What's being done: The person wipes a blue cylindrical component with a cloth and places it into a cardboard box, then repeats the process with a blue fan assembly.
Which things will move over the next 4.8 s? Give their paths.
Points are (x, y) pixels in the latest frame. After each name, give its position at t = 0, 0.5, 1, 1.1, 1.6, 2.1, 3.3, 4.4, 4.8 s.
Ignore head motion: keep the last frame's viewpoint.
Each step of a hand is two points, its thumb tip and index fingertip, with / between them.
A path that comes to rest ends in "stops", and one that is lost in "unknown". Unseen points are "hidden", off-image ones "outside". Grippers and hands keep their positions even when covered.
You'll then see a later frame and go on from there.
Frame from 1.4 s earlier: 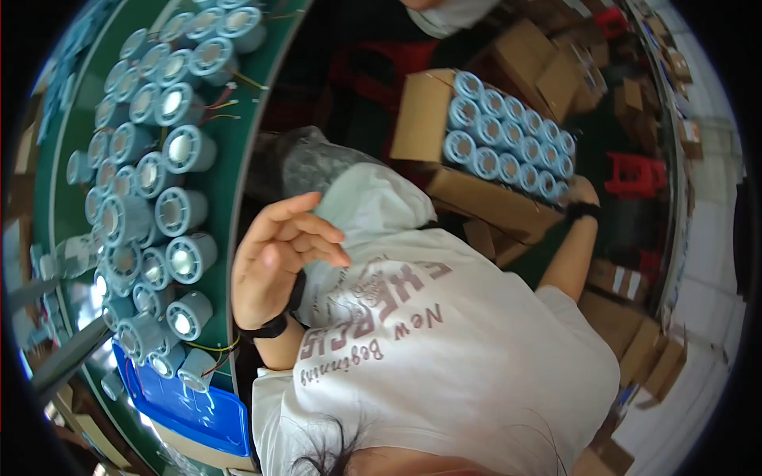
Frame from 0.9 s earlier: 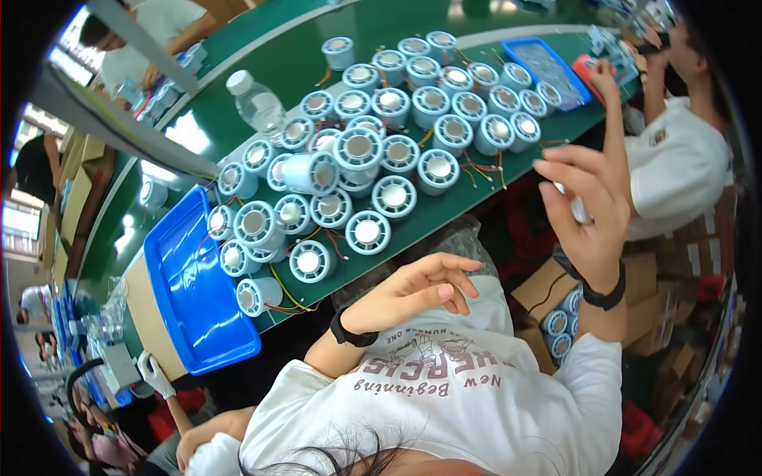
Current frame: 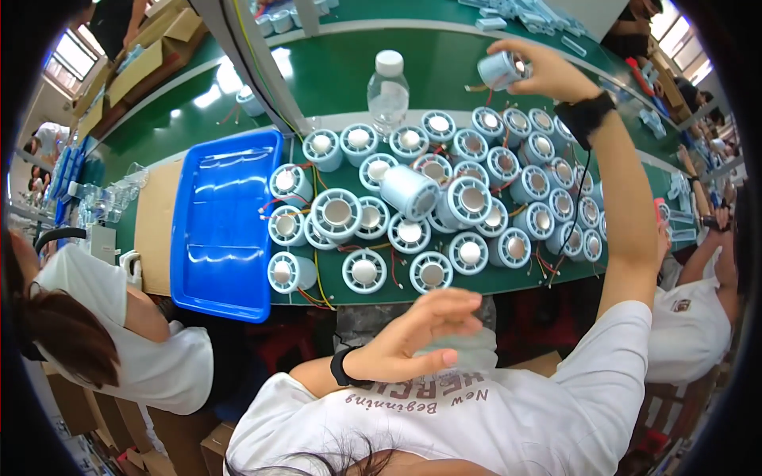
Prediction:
light blue cylindrical fan assembly: (501, 69) (485, 294) (487, 301) (487, 299) (604, 138) (593, 153) hidden (576, 141) (576, 141)
light blue cylindrical fan assembly: (250, 100) (250, 100) (250, 100) (250, 100) (250, 100) (250, 100) (376, 80) (550, 296) (545, 300)
small white cloth: (578, 309) (557, 282) (550, 285) (550, 286) hidden hidden hidden (600, 298) (601, 299)
left hand: (451, 355)/(473, 304) (477, 326)/(481, 262) (430, 253)/(503, 296) (436, 256)/(505, 305) (468, 284)/(505, 314) (475, 292)/(507, 312) (456, 331)/(483, 314) (526, 324)/(527, 266) (517, 294)/(541, 292)
right hand: (513, 93)/(489, 57) (527, 340)/(503, 246) (518, 337)/(486, 263) (518, 340)/(487, 264) (597, 147)/(608, 122) (588, 150)/(600, 150) (415, 84)/(375, 70) (570, 320)/(559, 259) (571, 332)/(564, 258)

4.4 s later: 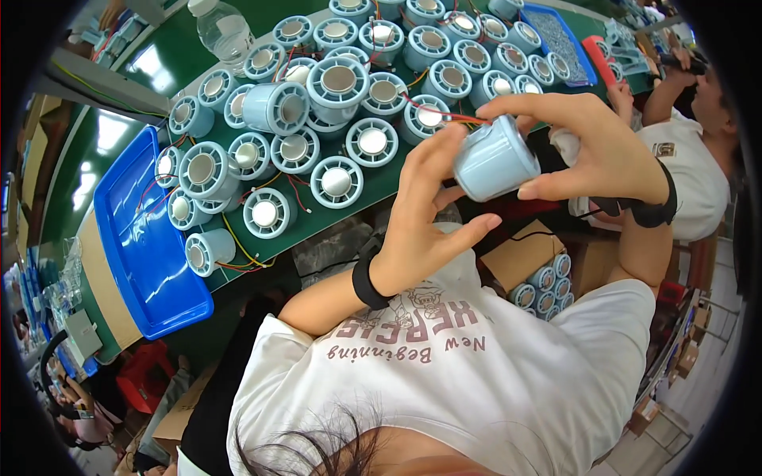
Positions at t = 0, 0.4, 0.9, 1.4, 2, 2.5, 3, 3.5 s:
light blue cylindrical fan assembly: (494, 158) (490, 165) (491, 173) outside (505, 7) outside outside hidden
light blue cylindrical fan assembly: (337, 87) (337, 87) (337, 87) (337, 87) (337, 87) (337, 87) (338, 133) (334, 248)
small white cloth: (566, 145) (568, 147) (553, 144) hidden hidden hidden (401, 88) (378, 239)
left hand: (480, 203)/(453, 132) (450, 169)/(486, 159) (436, 146)/(502, 176) (457, 208)/(480, 202) (408, 240)/(418, 217) (279, 334)/(280, 320) (293, 287)/(250, 255) (370, 292)/(281, 242)
right hand: (536, 184)/(491, 110) (543, 198)/(496, 105) (531, 195)/(481, 122) outside (487, 7)/outside (366, 69)/(324, 21) (372, 159)/(325, 92) (355, 263)/(322, 188)

